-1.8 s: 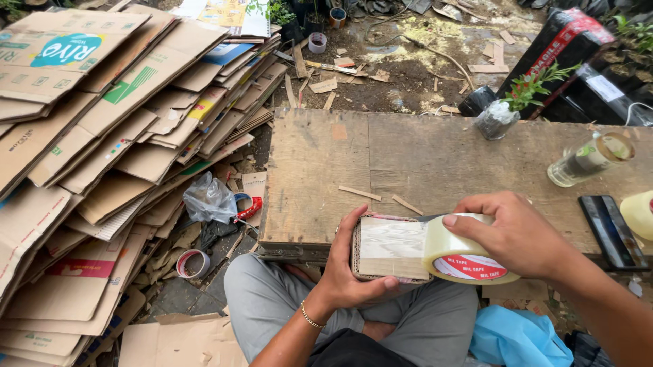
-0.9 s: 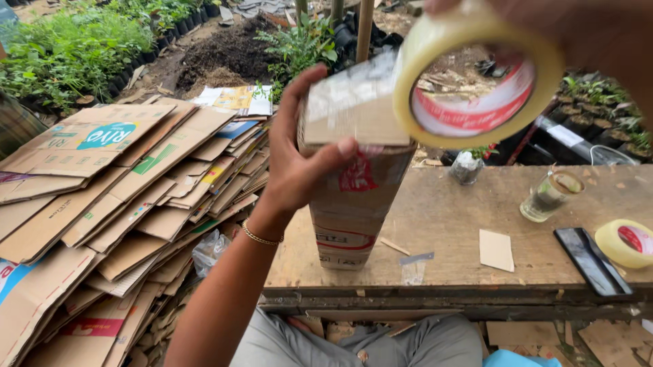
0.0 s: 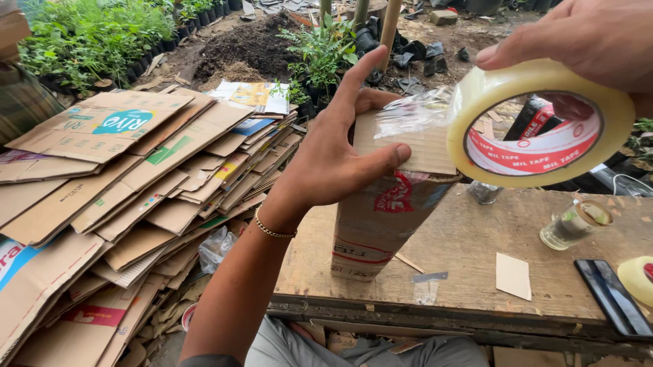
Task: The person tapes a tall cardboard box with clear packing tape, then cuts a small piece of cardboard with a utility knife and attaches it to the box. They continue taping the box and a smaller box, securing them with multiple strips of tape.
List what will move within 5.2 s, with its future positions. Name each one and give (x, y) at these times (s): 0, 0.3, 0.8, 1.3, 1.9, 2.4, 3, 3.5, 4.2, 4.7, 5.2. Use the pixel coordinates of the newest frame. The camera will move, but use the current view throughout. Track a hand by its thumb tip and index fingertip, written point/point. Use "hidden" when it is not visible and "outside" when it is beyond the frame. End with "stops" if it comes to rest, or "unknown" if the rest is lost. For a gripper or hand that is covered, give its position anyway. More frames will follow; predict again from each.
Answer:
tall cardboard box: (388, 194) (385, 195) (390, 199) (388, 196) (380, 185) (386, 187) (372, 190) (374, 192) (383, 164) (389, 163) (407, 199)
clear packing tape roll: (538, 124) (559, 137) (511, 168) (491, 198) (440, 211) (438, 225) (424, 219) (425, 220) (392, 240) (385, 254) (385, 254)
left hand: (405, 154)/(373, 51) (401, 154)/(368, 55) (396, 162)/(367, 57) (395, 112)/(424, 35) (390, 82)/(404, 84) (399, 86)/(412, 87) (494, 77)/(424, 116) (483, 80)/(436, 81) (499, 131)/(424, 124) (487, 158)/(426, 113) (498, 140)/(447, 118)
right hand: (480, 62)/(511, 99) (504, 89)/(532, 111) (496, 123)/(490, 144) (548, 172)/(498, 168) (469, 211)/(437, 186) (449, 225)/(441, 202) (433, 227)/(430, 198) (426, 226)/(422, 198) (389, 248)/(383, 234) (458, 236)/(453, 221) (437, 286)/(437, 279)

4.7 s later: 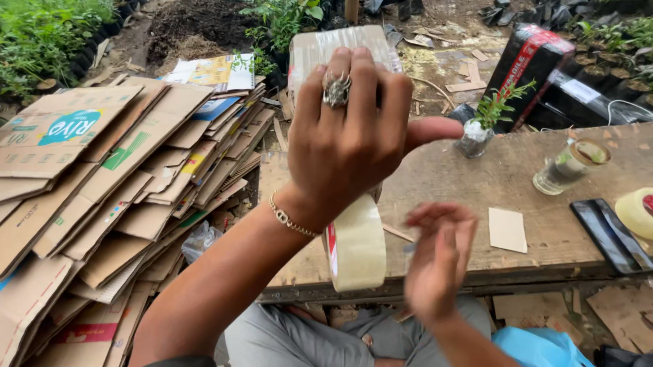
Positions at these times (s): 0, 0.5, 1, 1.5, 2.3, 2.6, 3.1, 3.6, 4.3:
tall cardboard box: (345, 148) (370, 189) (361, 172) (361, 172) (361, 172) (361, 172) (344, 163) (348, 185) (379, 195)
clear packing tape roll: (356, 243) (356, 243) (356, 243) (366, 253) (365, 252) (359, 251) (353, 244) (300, 318) outside
utility knife blade: hidden (420, 253) (418, 244) (418, 242) (418, 239) (430, 243) stops
left hand: (458, 133)/(377, 81) (465, 112)/(403, 85) (329, 166)/(293, 138) (364, 238)/(358, 211) (362, 235)/(360, 213) (357, 234)/(356, 211) (350, 228)/(349, 206) (300, 288)/(308, 286) (248, 344)/(259, 335)
right hand: (438, 219)/(433, 200) (431, 254)/(431, 247) (428, 252)/(434, 245) (475, 197)/(475, 190) (427, 247)/(431, 238) (426, 205)/(431, 198) (282, 141)/(284, 69) (310, 167)/(313, 70) (414, 194)/(413, 81)

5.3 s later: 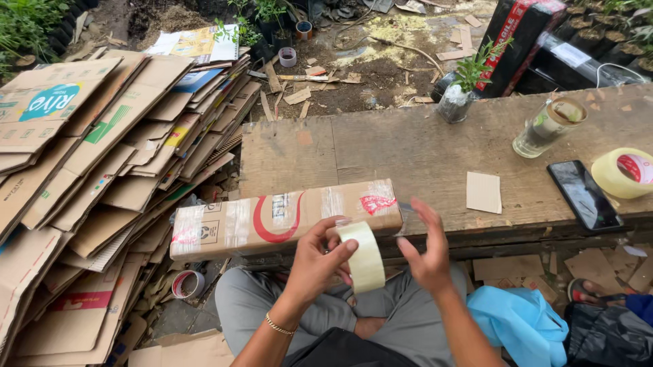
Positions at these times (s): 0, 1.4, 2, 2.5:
clear packing tape roll: (358, 257) (379, 286) (394, 311) (402, 273)
left hand: (355, 243)/(349, 220) (377, 245)/(365, 251) (380, 216)/(376, 210) (392, 172)/(385, 172)
right hand: (400, 239)/(417, 201) (371, 325)/(385, 298) (386, 292)/(384, 297) (402, 279)/(407, 275)

